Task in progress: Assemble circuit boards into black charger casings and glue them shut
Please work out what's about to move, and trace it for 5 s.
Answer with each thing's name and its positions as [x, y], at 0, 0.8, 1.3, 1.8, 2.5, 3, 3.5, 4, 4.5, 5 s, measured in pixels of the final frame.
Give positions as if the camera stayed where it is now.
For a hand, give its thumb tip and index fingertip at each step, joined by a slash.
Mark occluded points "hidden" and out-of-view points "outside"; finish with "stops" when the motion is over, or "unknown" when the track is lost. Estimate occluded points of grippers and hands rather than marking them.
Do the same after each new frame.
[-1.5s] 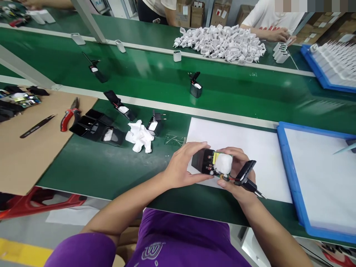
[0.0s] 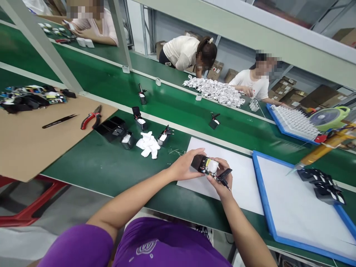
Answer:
black charger casing: [198, 163] [202, 167] [197, 162] [193, 165] [194, 170] [188, 158] [194, 163] [196, 165] [196, 168] [195, 194]
circuit board with black plug cap: [211, 167] [230, 175] [214, 164] [200, 158] [202, 167] [194, 154] [197, 155] [203, 166] [206, 168] [207, 185]
black charger with open plug cap: [214, 122] [214, 122] [214, 122] [214, 122] [202, 118] [179, 111] [178, 138] stops
black charger with open plug cap: [142, 96] [142, 96] [142, 96] [142, 96] [142, 96] [171, 108] [170, 139] stops
left hand: [204, 176]/[205, 149] [206, 181]/[199, 162] [203, 175]/[201, 147] [201, 167]/[201, 157] [203, 179]/[202, 163] [198, 165]/[195, 151] [201, 167]/[198, 152] [203, 172]/[204, 158] [204, 176]/[206, 162] [204, 182]/[205, 192]
right hand: [208, 176]/[216, 162] [227, 188]/[237, 167] [213, 173]/[218, 157] [206, 171]/[207, 153] [201, 118]/[203, 117] [177, 115]/[180, 113] [181, 144]/[184, 134] [205, 176]/[214, 153] [205, 176]/[209, 161] [217, 197]/[206, 174]

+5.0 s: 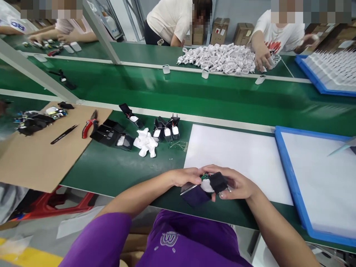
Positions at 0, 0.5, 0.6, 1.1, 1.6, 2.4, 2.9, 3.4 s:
black charger casing: [195, 195] [197, 169] [196, 166] [199, 161] [202, 165] [202, 166] [205, 161] [242, 173]
circuit board with black plug cap: [207, 184] [209, 161] [209, 159] [216, 162] [216, 169] [214, 169] [229, 175] hidden
left hand: [202, 183]/[210, 189] [203, 150]/[200, 156] [196, 144]/[194, 149] [208, 172]/[208, 150] [209, 182]/[211, 155] [209, 184]/[213, 156] [209, 178]/[210, 151] [246, 199]/[263, 140]
right hand: [220, 199]/[204, 172] [211, 168]/[209, 153] [210, 165]/[209, 151] [214, 172]/[219, 151] [210, 182]/[219, 158] [210, 181]/[219, 160] [222, 186]/[238, 162] unknown

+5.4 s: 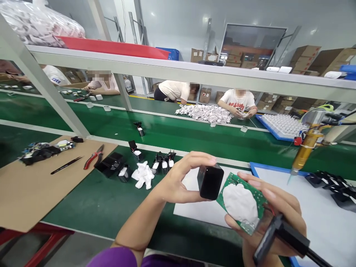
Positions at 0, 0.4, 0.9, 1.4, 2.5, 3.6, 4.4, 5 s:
black charger casing: [210, 182] [206, 179] [205, 176] [205, 176] [203, 182] [204, 177] [205, 176] [205, 173]
circuit board with black plug cap: [241, 202] [223, 195] [219, 184] [219, 182] [216, 188] [216, 179] [218, 181] [219, 178]
left hand: [213, 202]/[216, 165] [214, 197]/[219, 166] [215, 196]/[219, 163] [214, 194]/[221, 164] [212, 197]/[221, 169] [210, 188]/[222, 168] [213, 190]/[222, 168] [212, 188]/[219, 159]
right hand: [227, 205]/[267, 193] [220, 201]/[241, 188] [218, 192]/[231, 174] [220, 195]/[229, 172] [220, 194]/[228, 178] [231, 199]/[235, 195] [250, 204]/[243, 200] [216, 194]/[238, 170]

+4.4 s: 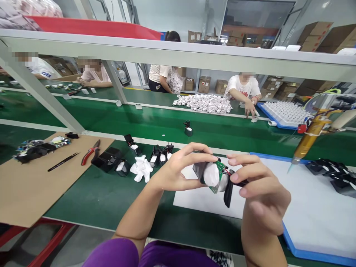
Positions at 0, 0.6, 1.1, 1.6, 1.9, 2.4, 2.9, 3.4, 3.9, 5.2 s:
black charger casing: [200, 171] [201, 168] [202, 165] [201, 164] [203, 165] [201, 161] [201, 161] [173, 157] [155, 156] [160, 175]
circuit board with black plug cap: [214, 176] [214, 173] [217, 172] [220, 170] [223, 170] [213, 165] [209, 162] [178, 152] [156, 146] [165, 170]
black charger with open plug cap: [189, 130] [189, 130] [189, 130] [189, 130] [189, 130] [189, 130] [189, 130] [189, 130] [214, 132] [185, 170]
left hand: [209, 184]/[219, 162] [208, 183]/[215, 153] [208, 183]/[212, 147] [206, 182]/[209, 147] [205, 182]/[209, 147] [205, 175]/[209, 145] [209, 174]/[213, 152] [181, 165]/[176, 151] [143, 155]/[161, 146] [166, 182]/[163, 165]
right hand: [249, 201]/[241, 197] [213, 189]/[235, 166] [215, 190]/[235, 162] [217, 191]/[252, 166] [219, 191]/[255, 163] [209, 184]/[221, 151] [221, 166]/[222, 146] [226, 137]/[236, 134] [223, 137]/[227, 137] [183, 180]/[183, 166]

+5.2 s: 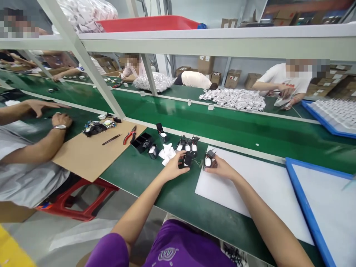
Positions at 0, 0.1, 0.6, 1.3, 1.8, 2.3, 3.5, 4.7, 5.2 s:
black charger casing: [184, 161] [185, 162] [188, 163] [224, 171] [229, 172] [267, 176] [280, 181] [252, 172] [249, 173]
circuit board with black plug cap: [189, 157] [190, 158] [191, 160] [229, 171] [229, 170] [269, 173] [281, 180] [254, 171] [250, 171]
black charger with open plug cap: [209, 160] [209, 160] [201, 149] stops
gold glue dispenser: outside outside outside outside [329, 126] [344, 122] [347, 124] [341, 118] [340, 118]
left hand: [189, 168]/[187, 152] [190, 168]/[187, 153] [193, 168]/[188, 153] [221, 178]/[225, 166] [224, 181]/[222, 171] [252, 187]/[251, 174] [269, 192]/[258, 179] [239, 180]/[245, 170] [236, 176]/[237, 164]
right hand: [205, 170]/[205, 157] [204, 168]/[205, 156] [217, 154]/[219, 140] [351, 163]/outside [300, 132]/[283, 127] [316, 130]/[286, 132] [311, 132]/[287, 142] [319, 125]/[290, 125] [317, 125]/[292, 125]

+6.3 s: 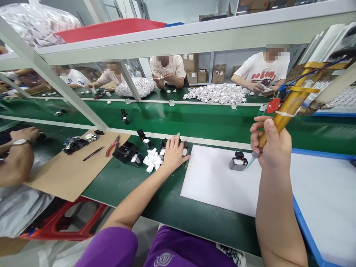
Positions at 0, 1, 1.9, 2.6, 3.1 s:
black charger with open plug cap: [184, 151] [211, 178] [225, 179] [232, 179] [239, 179]
gold glue dispenser: [286, 111] [282, 112] [281, 116] [280, 113] [277, 113]
left hand: [189, 154]/[183, 144] [209, 184]/[212, 166] [230, 189]/[226, 174] [233, 189]/[232, 176] [242, 187]/[236, 176]
right hand: [267, 118]/[257, 120] [264, 121]/[252, 122] [263, 126]/[243, 132] [263, 124]/[242, 128] [264, 122]/[243, 128]

